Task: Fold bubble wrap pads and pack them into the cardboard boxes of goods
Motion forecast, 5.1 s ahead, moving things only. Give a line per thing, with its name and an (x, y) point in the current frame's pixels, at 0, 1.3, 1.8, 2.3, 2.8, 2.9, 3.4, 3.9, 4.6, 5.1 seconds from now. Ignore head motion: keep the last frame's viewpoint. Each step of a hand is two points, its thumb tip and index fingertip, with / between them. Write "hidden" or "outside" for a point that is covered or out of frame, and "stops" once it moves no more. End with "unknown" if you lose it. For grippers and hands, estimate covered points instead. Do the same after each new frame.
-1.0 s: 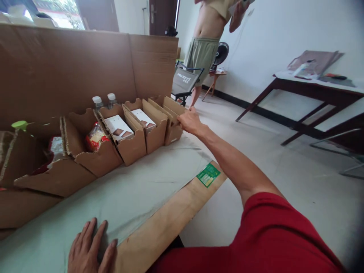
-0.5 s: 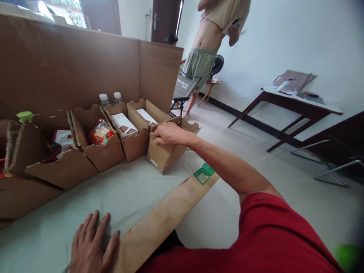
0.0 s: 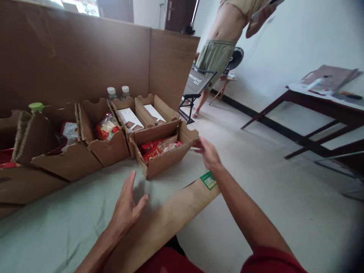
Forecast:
bubble wrap sheet: hidden outside outside outside (84, 246) (111, 221) (117, 213) (114, 216) (110, 223) (103, 212)
left hand: (144, 193)/(134, 171) outside outside outside outside/(28, 262) (70, 244)/(61, 227) (101, 224)/(107, 206) (84, 232)/(76, 221) (92, 200)/(95, 184) (96, 248)/(105, 236)
right hand: (201, 134)/(195, 139) outside (87, 269)/(78, 269) (74, 231)/(73, 217) (117, 210)/(114, 199) (136, 195)/(134, 184) (110, 226)/(100, 218) (142, 195)/(137, 186) (125, 245)/(119, 237) (126, 241)/(125, 225)

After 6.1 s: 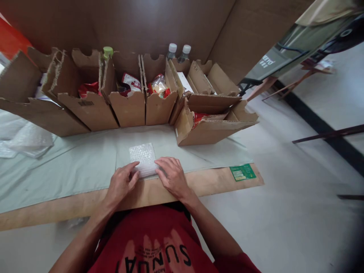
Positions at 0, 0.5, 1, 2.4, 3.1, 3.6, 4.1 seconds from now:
cardboard box of red snack packets: (213, 121) (213, 121) (213, 121) (216, 125) (215, 118) (210, 127) (153, 125)
bubble wrap sheet: (143, 160) (146, 167) (140, 162) (261, 109) (228, 122) (221, 127) (221, 127)
left hand: (136, 172)/(138, 163) (136, 174)/(139, 166) (130, 168)/(129, 161) (201, 138)/(211, 136) (194, 139)/(206, 116) (204, 146)/(192, 124) (145, 151)/(131, 133)
right hand: (156, 168)/(152, 163) (155, 171)/(149, 169) (149, 168)/(145, 163) (273, 110)/(265, 104) (230, 114)/(220, 108) (233, 133)/(233, 131) (187, 139)/(188, 134)

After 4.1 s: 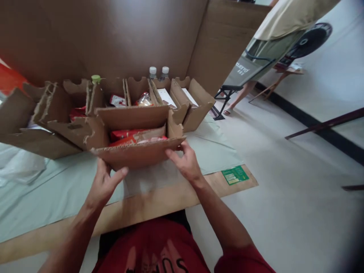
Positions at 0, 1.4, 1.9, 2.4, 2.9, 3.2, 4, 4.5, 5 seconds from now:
cardboard box of red snack packets: (136, 140) (162, 147) (198, 152) (226, 157) (223, 116) (215, 107) (210, 101) stops
cardboard box with white carton: (192, 102) (192, 102) (192, 102) (192, 102) (192, 102) (192, 102) (192, 102) (202, 121) (233, 166)
left hand: (129, 166)/(117, 149) (157, 184)/(135, 157) (177, 204)/(179, 183) unknown
right hand: (167, 150)/(170, 145) (197, 144)/(192, 136) unknown

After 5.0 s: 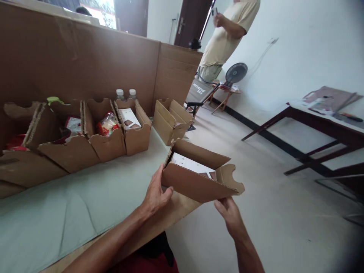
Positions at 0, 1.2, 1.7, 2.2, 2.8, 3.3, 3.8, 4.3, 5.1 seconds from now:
cardboard box with white carton: (196, 174) (124, 152) stops
long bubble wrap strip: hidden hidden outside outside (34, 250) (82, 218) (104, 212) (108, 207) hidden
left hand: (168, 188)/(162, 164) (104, 185)/(101, 173) (65, 197)/(63, 183) outside (29, 269)/(37, 255) (79, 242)/(82, 242) (60, 220)/(63, 210) (77, 217)/(74, 200) unknown
right hand: (216, 198)/(217, 181) (125, 161)/(134, 144) (130, 164)/(124, 153) (124, 204)/(124, 197) (49, 233)/(66, 201) (93, 194)/(101, 190) (140, 199)/(144, 191) (129, 193)/(130, 184) (49, 230)/(41, 231)

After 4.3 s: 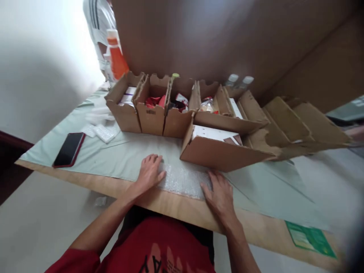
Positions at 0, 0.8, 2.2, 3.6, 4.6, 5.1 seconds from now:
long bubble wrap strip: (183, 180) (50, 154) (106, 134) stops
wide bubble wrap sheet: hidden hidden (103, 103) (107, 132) (168, 184) (192, 180)
left hand: (162, 172)/(163, 159) (60, 163)/(54, 162) (100, 93)/(102, 98) (104, 140)/(108, 139) (151, 175)/(149, 175) (175, 172)/(178, 174)
right hand: (203, 182)/(204, 175) (155, 170)/(151, 167) (128, 155)/(123, 155) (124, 150)/(117, 149) (198, 192)/(189, 191) (213, 193)/(209, 188)

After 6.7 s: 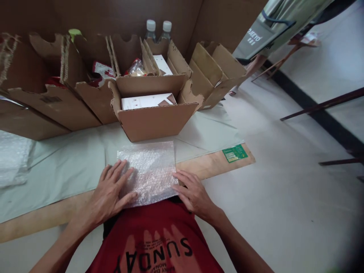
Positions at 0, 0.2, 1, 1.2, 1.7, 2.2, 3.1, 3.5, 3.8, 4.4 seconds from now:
wide bubble wrap sheet: (148, 173) (146, 175) (155, 163) (151, 163) (130, 177) (116, 166) (114, 162) (118, 161) (118, 160) (116, 163)
left hand: (132, 190)/(134, 170) (130, 211)/(131, 177) (134, 159)/(129, 144) (132, 158)/(123, 148) (111, 160)/(109, 153) (116, 203)/(119, 188) (112, 185)/(116, 181) (112, 178)/(112, 175) (114, 176)/(114, 169) (110, 174)/(112, 167)
right hand: (180, 189)/(170, 188) (182, 188)/(174, 187) (176, 164)/(178, 151) (172, 155)/(175, 144) (158, 175)/(155, 165) (139, 177)/(135, 161) (133, 180)/(126, 159) (129, 169)/(126, 159) (135, 179)/(123, 172) (124, 167)/(119, 163)

